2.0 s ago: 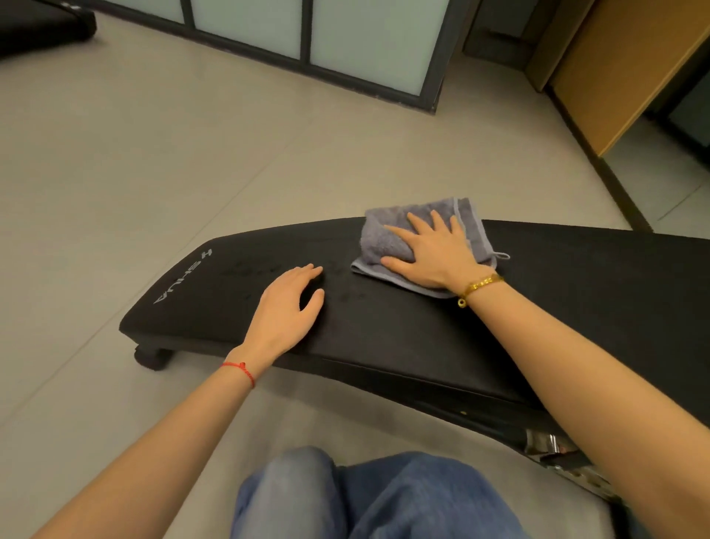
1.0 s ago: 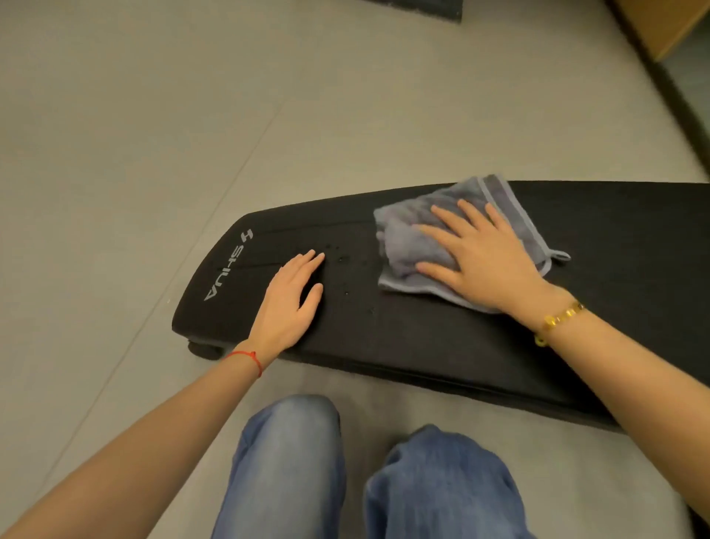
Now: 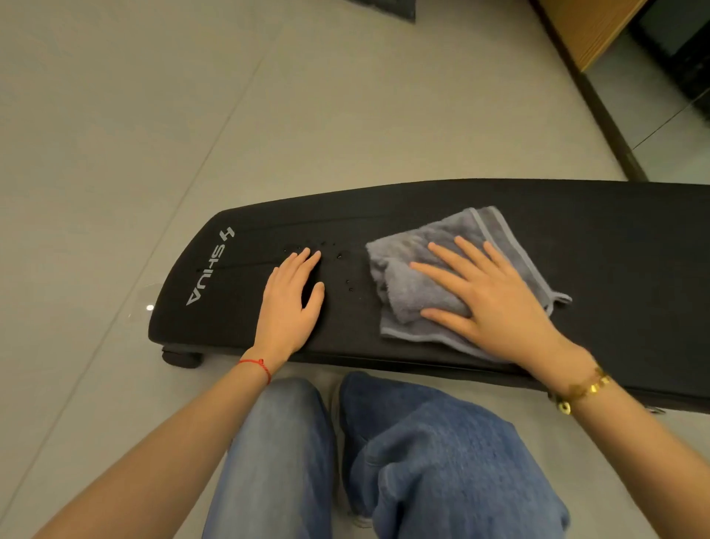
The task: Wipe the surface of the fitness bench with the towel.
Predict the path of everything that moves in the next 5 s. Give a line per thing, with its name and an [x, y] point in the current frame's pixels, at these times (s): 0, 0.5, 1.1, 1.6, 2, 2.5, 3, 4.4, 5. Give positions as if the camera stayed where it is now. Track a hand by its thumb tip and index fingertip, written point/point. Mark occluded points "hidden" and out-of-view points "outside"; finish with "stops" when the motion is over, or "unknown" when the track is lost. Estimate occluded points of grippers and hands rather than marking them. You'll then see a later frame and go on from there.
gray towel: [457, 282] [438, 286] [459, 287] [426, 284] [455, 221] [469, 219] [474, 223] [427, 290] [410, 296]
right hand: [425, 308]/[418, 262] [404, 323]/[397, 274] [427, 321]/[419, 271] [398, 320]/[390, 273] [411, 241]/[419, 207] [426, 231]/[437, 194] [429, 235]/[438, 199] [400, 326]/[389, 275] [385, 334]/[373, 285]

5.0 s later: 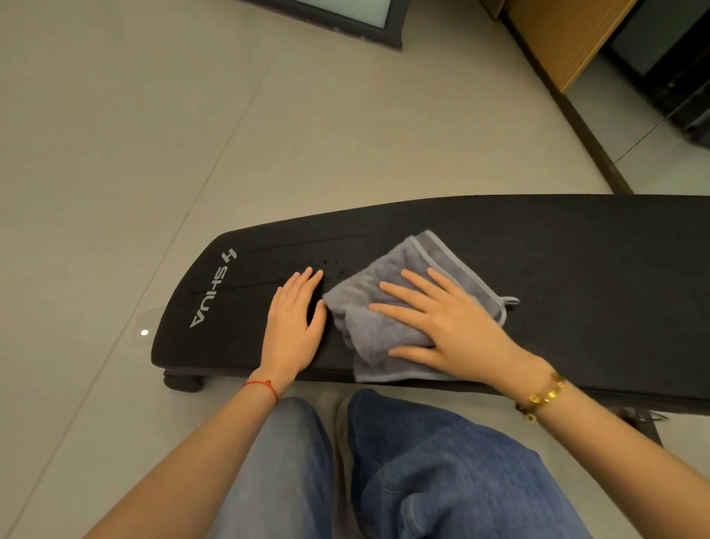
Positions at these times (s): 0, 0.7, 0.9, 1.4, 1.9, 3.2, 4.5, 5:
gray towel: [413, 310] [456, 262] [427, 228] [453, 233] [459, 234] [357, 266] [391, 300] [370, 291]
left hand: [320, 300]/[319, 271] [320, 298]/[319, 270] [319, 299]/[318, 270] [320, 299]/[318, 270] [320, 298]/[318, 269] [272, 305]/[267, 280] stops
right hand: [390, 348]/[376, 301] [427, 284]/[424, 247] [386, 248]/[394, 215] [413, 243]/[424, 210] [417, 244]/[428, 211] [330, 296]/[329, 262] [366, 333]/[357, 288] [348, 328]/[336, 287]

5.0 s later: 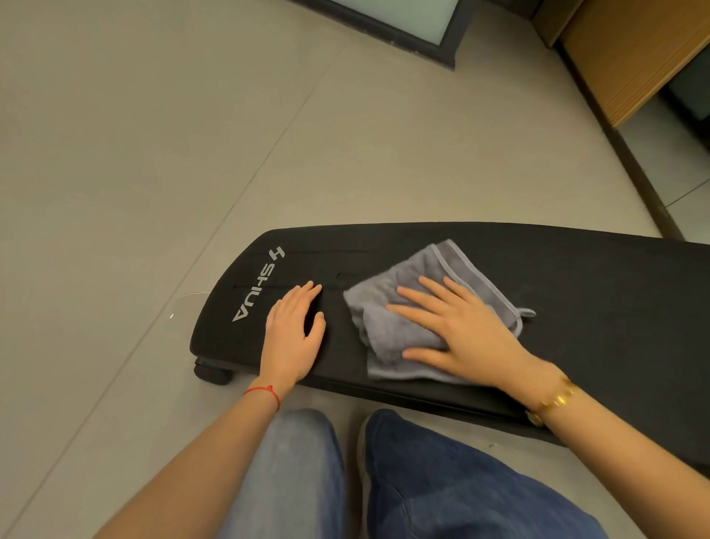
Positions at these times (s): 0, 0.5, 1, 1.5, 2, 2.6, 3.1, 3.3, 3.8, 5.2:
gray towel: [432, 315] [395, 276] [427, 268] [468, 252] [475, 255] [472, 254] [465, 288] [429, 262] [378, 246] [357, 309]
left hand: [319, 312]/[318, 285] [319, 312]/[318, 285] [318, 312]/[318, 285] [317, 313]/[318, 286] [318, 312]/[317, 285] [318, 312]/[318, 286] [318, 312]/[319, 286] [319, 313]/[318, 286] [258, 315]/[254, 294] [254, 314]/[251, 292]
right hand: [405, 350]/[393, 305] [366, 301]/[364, 264] [391, 294]/[393, 259] [423, 267]/[433, 234] [431, 266]/[444, 232] [426, 266]/[439, 232] [426, 310]/[431, 268] [387, 282]/[398, 244] [342, 263]/[350, 232] [340, 346]/[325, 306]

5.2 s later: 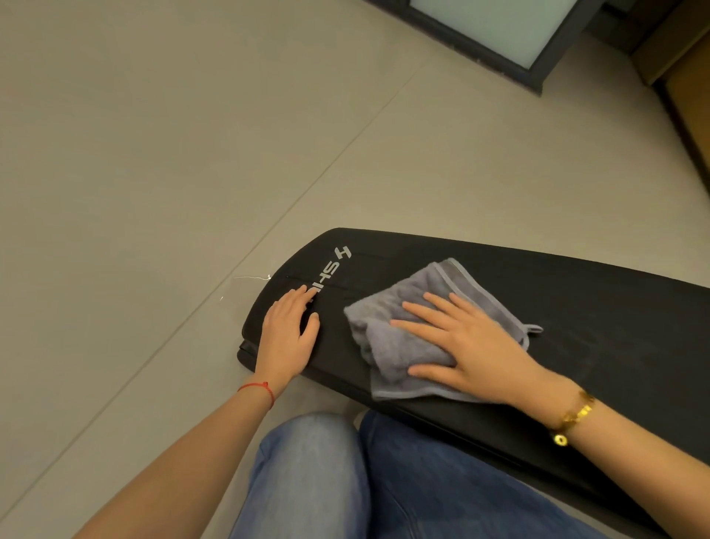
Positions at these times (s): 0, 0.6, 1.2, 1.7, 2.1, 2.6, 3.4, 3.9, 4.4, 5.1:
gray towel: [434, 332] [420, 330] [401, 310] [362, 314] [349, 261] [345, 249] [314, 291] [326, 268] [345, 251] [339, 280]
left hand: [314, 312]/[314, 289] [314, 311]/[313, 287] [299, 314]/[294, 295] [277, 327]/[274, 307] [270, 331]/[262, 310] [268, 333]/[261, 311] [266, 339]/[255, 313] [264, 339]/[254, 313] [265, 338]/[257, 311] [271, 334]/[263, 310]
right hand: [410, 370]/[395, 321] [401, 367]/[381, 319] [385, 343]/[366, 303] [347, 348]/[330, 308] [316, 282]/[320, 252] [316, 266]/[317, 239] [295, 321]/[286, 288] [299, 291]/[295, 262] [312, 274]/[317, 246] [309, 309]/[304, 273]

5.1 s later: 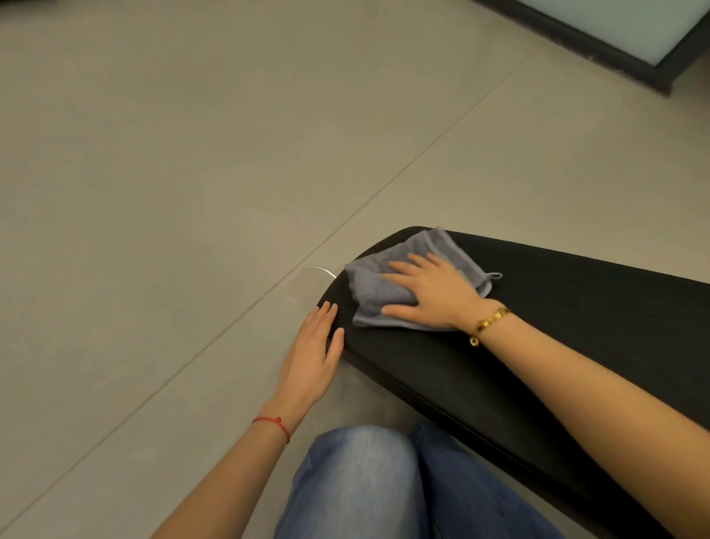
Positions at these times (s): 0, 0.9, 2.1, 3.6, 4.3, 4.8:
gray towel: [417, 282] [450, 297] [460, 374] [451, 373] [436, 368] [604, 491]
left hand: [340, 329]/[334, 302] [338, 330]/[332, 302] [346, 340]/[354, 316] [349, 333]/[363, 313] [350, 334]/[363, 312] [426, 379]/[439, 347]
right hand: [382, 308]/[380, 270] [432, 325]/[420, 285] [401, 413]/[404, 345] [399, 409]/[412, 347] [390, 403]/[402, 342] [517, 478]/[546, 422]

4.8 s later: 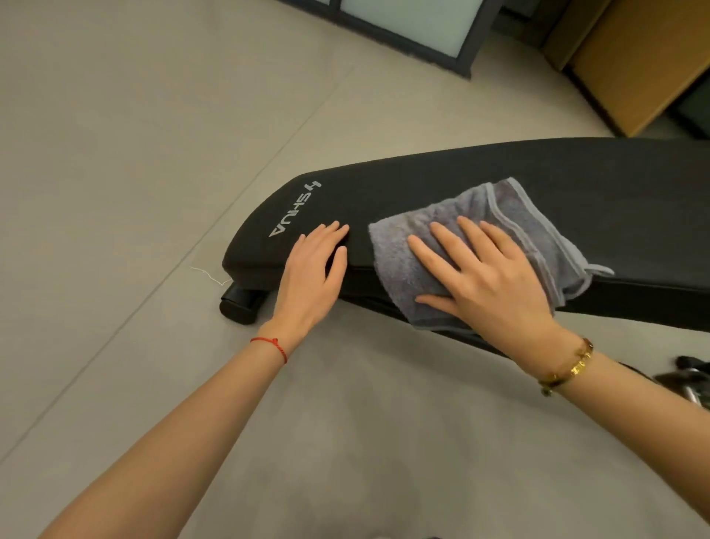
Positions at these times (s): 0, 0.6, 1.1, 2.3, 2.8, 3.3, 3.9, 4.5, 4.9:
gray towel: [475, 256] [530, 261] [611, 266] outside outside outside outside outside outside
left hand: [340, 248]/[344, 225] [408, 241]/[411, 218] [493, 223]/[491, 202] [592, 227]/[582, 201] [596, 228]/[581, 202] [632, 230]/[619, 202] [644, 232]/[629, 203] [646, 234]/[636, 203] outside
right hand: [424, 283]/[429, 230] [478, 293]/[487, 230] [542, 297]/[552, 230] [709, 322]/outside [673, 316]/[703, 244] outside outside outside outside

